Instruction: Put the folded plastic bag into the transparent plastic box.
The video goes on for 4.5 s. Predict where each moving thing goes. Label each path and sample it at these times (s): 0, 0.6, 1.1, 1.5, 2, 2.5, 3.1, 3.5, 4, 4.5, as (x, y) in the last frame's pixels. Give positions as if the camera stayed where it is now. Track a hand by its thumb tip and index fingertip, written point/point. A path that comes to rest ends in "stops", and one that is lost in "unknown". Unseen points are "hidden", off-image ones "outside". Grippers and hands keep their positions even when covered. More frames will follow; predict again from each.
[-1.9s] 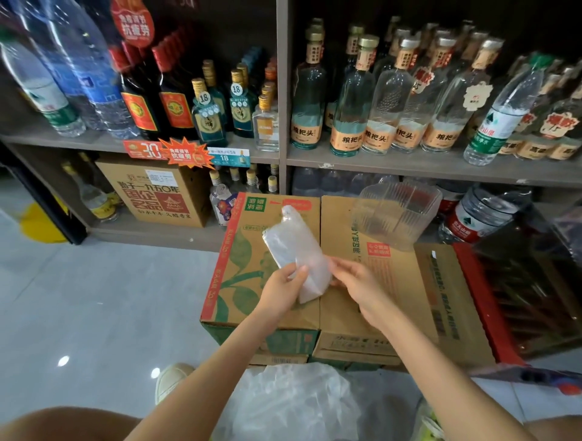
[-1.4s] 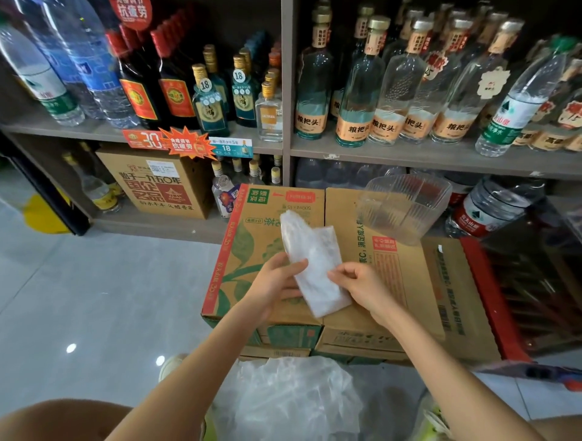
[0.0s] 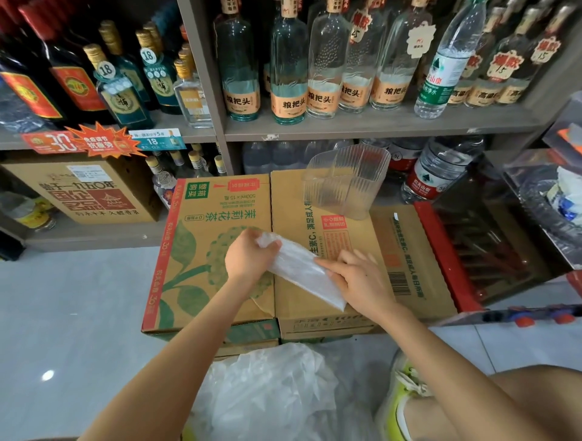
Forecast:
small folded white plastic bag: (302, 269) (310, 275) (306, 268) (305, 267) (310, 264) (311, 258) (292, 262) (290, 252) (288, 274) (301, 256)
left hand: (277, 238)/(258, 231) (301, 268)/(298, 251) (314, 271)/(308, 259) (292, 260)/(293, 241) (296, 264)/(289, 235) (283, 261)/(271, 240) (290, 259)/(287, 250) (277, 250)/(278, 244) (282, 269)/(284, 251) (296, 277)/(283, 236)
right hand: (328, 270)/(313, 256) (334, 256)/(326, 239) (322, 269)/(325, 241) (322, 270)/(324, 239) (340, 256)/(353, 252) (339, 256)/(342, 248) (315, 237)/(325, 227) (303, 252)/(306, 237) (314, 255)/(303, 250) (312, 254)/(314, 246)

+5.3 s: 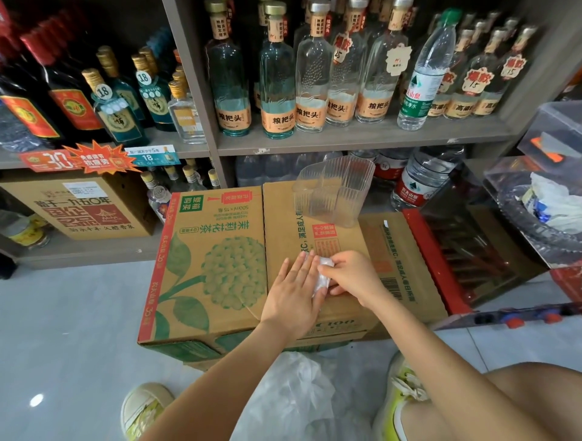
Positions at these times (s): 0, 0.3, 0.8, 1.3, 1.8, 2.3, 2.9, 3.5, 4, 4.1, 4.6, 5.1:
small folded white plastic bag: (320, 277) (312, 276) (309, 268) (310, 247) (334, 217) (357, 213) (342, 238) (326, 241) (320, 264) (317, 267) (314, 272) (314, 274)
transparent ribbed plastic box: (335, 190) (335, 190) (335, 190) (335, 190) (335, 190) (329, 198) (322, 246) (325, 251) (326, 255) (322, 259) (318, 264) (320, 264)
left hand: (324, 286)/(315, 253) (306, 270)/(287, 237) (295, 267)/(297, 259) (305, 249)/(305, 232) (303, 196)/(302, 178) (304, 175)/(302, 175) (311, 263)/(279, 208) (281, 202)/(295, 205) (278, 222)/(292, 230) (276, 228)/(289, 231) (270, 240)/(282, 234) (278, 243)/(287, 235)
right hand: (319, 265)/(321, 274) (329, 271)/(324, 266) (327, 261)/(322, 255) (341, 247)/(327, 233) (348, 215)/(348, 210) (373, 209)/(373, 203) (360, 236)/(358, 227) (330, 222)/(328, 216) (328, 246)/(333, 241) (323, 259)/(328, 252) (320, 274)/(332, 256) (306, 277)/(325, 256)

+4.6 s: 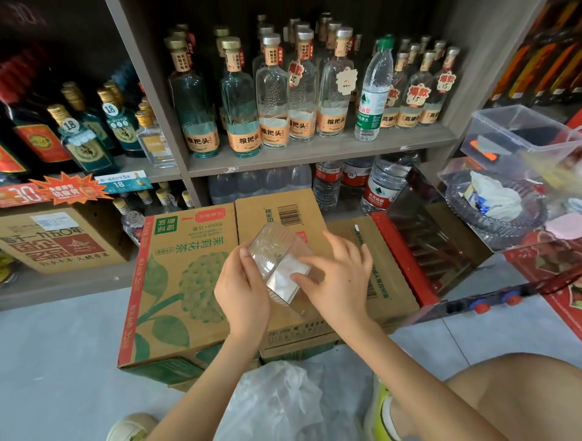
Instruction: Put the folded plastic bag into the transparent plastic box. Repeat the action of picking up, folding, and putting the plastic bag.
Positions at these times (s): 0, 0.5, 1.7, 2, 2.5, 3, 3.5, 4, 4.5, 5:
small folded white plastic bag: (287, 277) (289, 280) (294, 238) (292, 222) stops
transparent ribbed plastic box: (285, 268) (288, 268) (292, 228) (286, 209) (278, 214) stops
white plastic bag with handles: hidden hidden hidden hidden (264, 408) (259, 416) (264, 404) (281, 366) (235, 344) (213, 354)
left hand: (238, 251)/(251, 244) (246, 252)/(256, 244) (253, 196)/(258, 197) (237, 214)/(228, 204) (200, 313)/(193, 301) (192, 313)/(192, 295) (224, 341)/(223, 318) (241, 320)/(232, 335) (209, 309)/(207, 289) (202, 290)/(194, 294)
right hand: (291, 278)/(300, 261) (278, 282)/(296, 261) (294, 261)/(312, 221) (287, 244)/(312, 208) (288, 382)/(297, 366) (297, 373)/(299, 374) (278, 348)/(283, 353) (306, 267)/(303, 268) (262, 246)/(249, 245) (208, 320)/(213, 255)

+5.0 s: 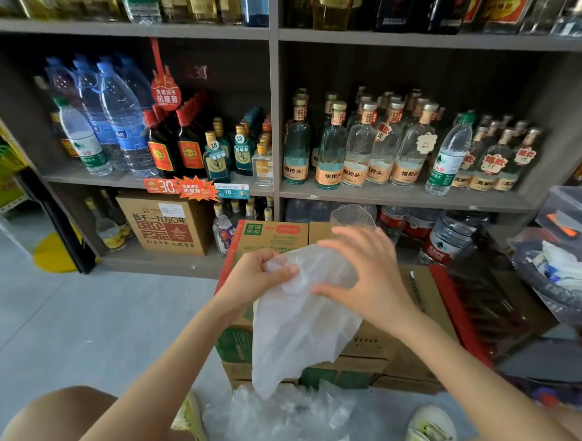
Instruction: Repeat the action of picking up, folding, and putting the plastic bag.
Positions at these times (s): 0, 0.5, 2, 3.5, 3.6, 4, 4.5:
white plastic bag with handles: (300, 314) (299, 304) (295, 312) (212, 302) (223, 308) (258, 301) (250, 305)
left hand: (299, 268)/(293, 270) (291, 253)/(292, 266) (242, 283)/(230, 283) unknown
right hand: (310, 282)/(315, 244) (324, 253)/(315, 249) (368, 247)/(363, 241) (288, 327)/(293, 324) (309, 312)/(315, 317) (394, 265)/(387, 257) (280, 253)/(290, 218)

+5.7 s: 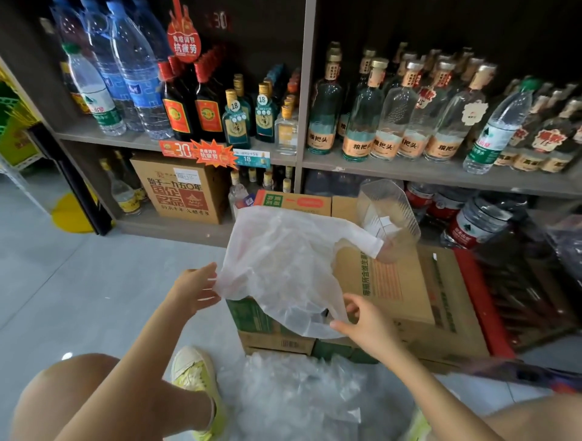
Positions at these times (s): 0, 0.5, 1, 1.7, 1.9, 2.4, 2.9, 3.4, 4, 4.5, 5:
white plastic bag with handles: (286, 266) (302, 269) (306, 263) (304, 260) (305, 266) (308, 263) (325, 262) (313, 277) (305, 282) (307, 284) (305, 262)
left hand: (218, 265)/(219, 278) (225, 271)/(234, 288) (227, 287)/(228, 290) (232, 301)/(226, 279) (239, 294)/(224, 279) (292, 264)/(284, 242) (292, 244)/(287, 244) (280, 236)/(267, 222) (280, 238)/(272, 225) (283, 240)/(278, 224) (277, 233)/(275, 218)
right hand: (329, 317)/(337, 295) (365, 291)/(367, 293) (389, 285)/(386, 272) (406, 297)/(412, 273) (402, 288)/(406, 271) (390, 234)/(391, 223) (347, 235)/(349, 218) (349, 228)/(356, 219) (347, 228)/(336, 210) (366, 250)/(373, 235) (327, 255)/(324, 240)

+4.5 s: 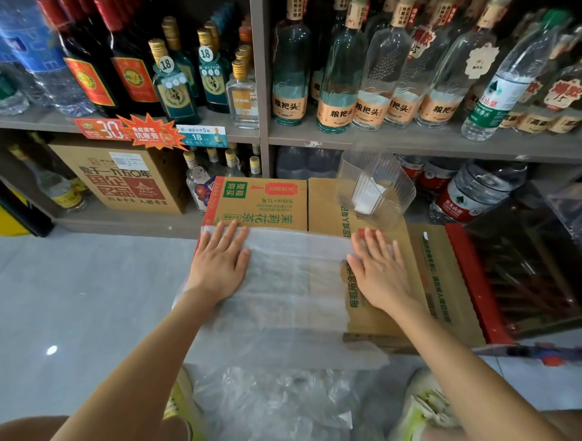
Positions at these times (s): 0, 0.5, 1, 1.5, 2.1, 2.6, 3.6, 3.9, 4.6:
white plastic bag with handles: (282, 298) (278, 272) (271, 274) (281, 265) (280, 269) (287, 283) (298, 279) (306, 278) (310, 280)
left hand: (248, 247)/(243, 222) (238, 241)/(236, 217) (235, 339)/(242, 294) (235, 333)/(240, 297) (253, 311)/(251, 269) (232, 331)/(241, 311) (207, 266)/(205, 264) (262, 272)/(260, 241) (264, 274)/(261, 241)
right hand: (352, 252)/(359, 229) (304, 262)/(300, 239) (300, 340)/(306, 317) (369, 316)/(334, 293) (346, 308)/(343, 276) (314, 329)/(311, 327) (318, 246)/(316, 251) (318, 244)/(315, 249) (348, 272)/(361, 244)

